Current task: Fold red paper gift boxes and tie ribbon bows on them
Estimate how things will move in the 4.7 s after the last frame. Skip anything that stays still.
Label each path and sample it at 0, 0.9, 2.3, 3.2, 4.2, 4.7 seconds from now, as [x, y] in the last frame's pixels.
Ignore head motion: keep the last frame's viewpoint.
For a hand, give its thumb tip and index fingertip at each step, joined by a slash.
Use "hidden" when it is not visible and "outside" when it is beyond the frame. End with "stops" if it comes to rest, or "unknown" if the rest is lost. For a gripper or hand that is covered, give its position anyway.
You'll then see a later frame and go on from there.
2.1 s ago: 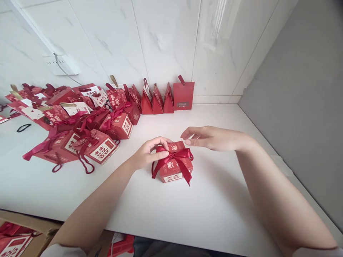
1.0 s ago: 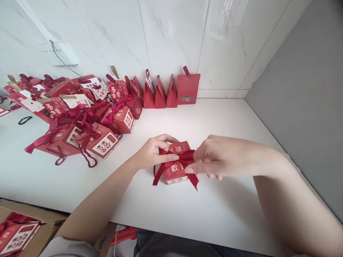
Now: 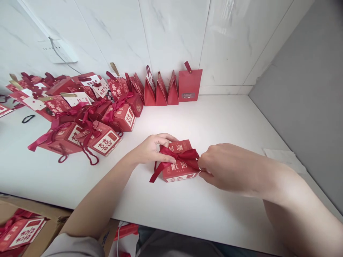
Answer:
red hexagonal gift box with ribbon bow: [180, 161] [178, 162] [178, 162] [177, 162] [175, 157] [174, 156]
left hand: [176, 163]/[171, 157] [176, 164]/[165, 157] [176, 163]/[165, 157] [174, 150]/[167, 154] [168, 144]/[159, 152] [167, 143]/[157, 151]
right hand: [205, 171]/[220, 184] [199, 152]/[196, 157] [188, 153]/[196, 156] [186, 153]/[194, 159] [185, 150]/[197, 156] [187, 148]/[198, 154]

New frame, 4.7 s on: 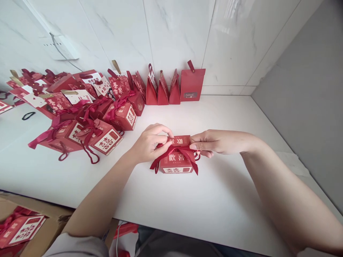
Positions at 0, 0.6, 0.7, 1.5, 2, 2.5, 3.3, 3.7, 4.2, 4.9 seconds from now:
red hexagonal gift box with ribbon bow: [177, 156] [179, 155] [181, 155] [185, 151] [186, 152] [187, 153] [190, 155] [187, 157] [185, 159] [182, 158]
left hand: [169, 143]/[159, 151] [170, 143]/[159, 150] [172, 142]/[162, 149] [174, 145]/[163, 150] [170, 148]/[159, 150] [170, 143]/[160, 150] [170, 161]/[160, 159] [167, 141]/[167, 140] [176, 150]/[172, 150] [174, 144]/[166, 155]
right hand: [191, 149]/[202, 155] [197, 146]/[209, 152] [198, 147]/[210, 152] [211, 151]/[204, 157] [208, 146]/[203, 154] [206, 146]/[207, 154] [206, 147]/[212, 154] [199, 142]/[202, 151] [197, 147]/[194, 144] [203, 161]/[204, 167]

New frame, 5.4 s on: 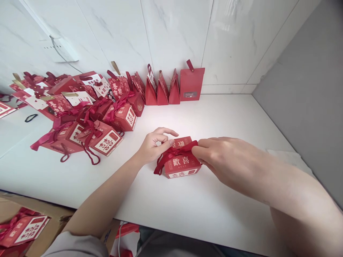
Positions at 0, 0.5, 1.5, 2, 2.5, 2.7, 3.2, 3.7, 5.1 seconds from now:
red hexagonal gift box with ribbon bow: [181, 158] [182, 159] [181, 159] [181, 159] [181, 159] [181, 159] [181, 159] [184, 158] [182, 171]
left hand: [174, 141]/[165, 152] [176, 142]/[170, 154] [178, 162]/[168, 155] [177, 157]/[179, 153] [173, 150]/[174, 156] [172, 152]/[171, 158] [170, 152]/[173, 157] [174, 149]/[176, 156] [181, 158]/[169, 157]
right hand: [214, 156]/[209, 165] [208, 161]/[217, 169] [196, 152]/[199, 159] [196, 155]/[206, 158] [196, 154]/[206, 159] [196, 154]/[206, 157] [195, 153]/[205, 155] [198, 151]/[208, 154] unknown

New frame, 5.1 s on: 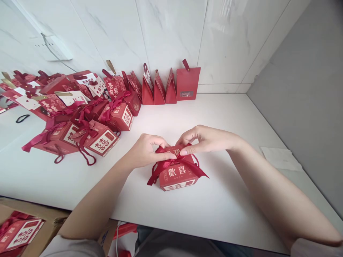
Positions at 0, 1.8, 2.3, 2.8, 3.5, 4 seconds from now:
red hexagonal gift box with ribbon bow: [177, 169] [186, 143] [181, 135] [176, 128] [167, 126] [166, 129]
left hand: [177, 157]/[165, 157] [178, 162]/[169, 122] [173, 146]/[168, 121] [169, 142]/[160, 118] [159, 139]/[151, 117] [159, 140]/[150, 117]

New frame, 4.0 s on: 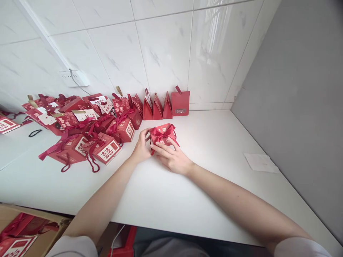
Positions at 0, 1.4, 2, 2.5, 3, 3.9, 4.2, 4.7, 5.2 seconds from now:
red hexagonal gift box with ribbon bow: [163, 138] [161, 135] [161, 135] [168, 121] [177, 120] [176, 120] [174, 121] [172, 118] [171, 118]
left hand: [157, 148]/[150, 129] [154, 140]/[155, 131] [152, 138]/[154, 133] [156, 123]/[160, 119] [167, 121]/[169, 118] [164, 122]/[167, 117] [167, 123]/[164, 121] [162, 120]/[170, 120] [161, 120]/[170, 120]
right hand: [161, 159]/[155, 157] [171, 145]/[169, 129] [170, 143]/[172, 129] [177, 126]/[176, 121] [187, 123]/[187, 118] [190, 122]/[191, 119] [186, 124]/[188, 122] [188, 123]/[187, 120] [184, 123]/[184, 122]

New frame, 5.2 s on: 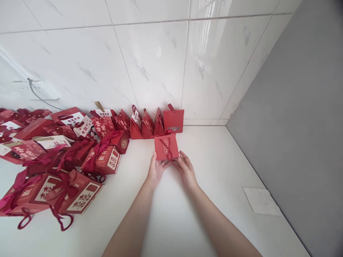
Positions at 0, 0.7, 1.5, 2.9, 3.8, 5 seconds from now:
red hexagonal gift box with ribbon bow: [166, 147] [172, 149] [173, 147] [171, 153] [164, 155] [171, 155]
left hand: [154, 152]/[164, 147] [159, 153]/[162, 146] [168, 158]/[169, 151] [154, 155]/[164, 148] [155, 152]/[162, 148] [162, 156]/[164, 149]
right hand: [182, 157]/[180, 150] [188, 155]/[179, 148] [184, 155]/[182, 147] [190, 156]/[187, 150] [194, 155]/[181, 152] [189, 153]/[183, 147]

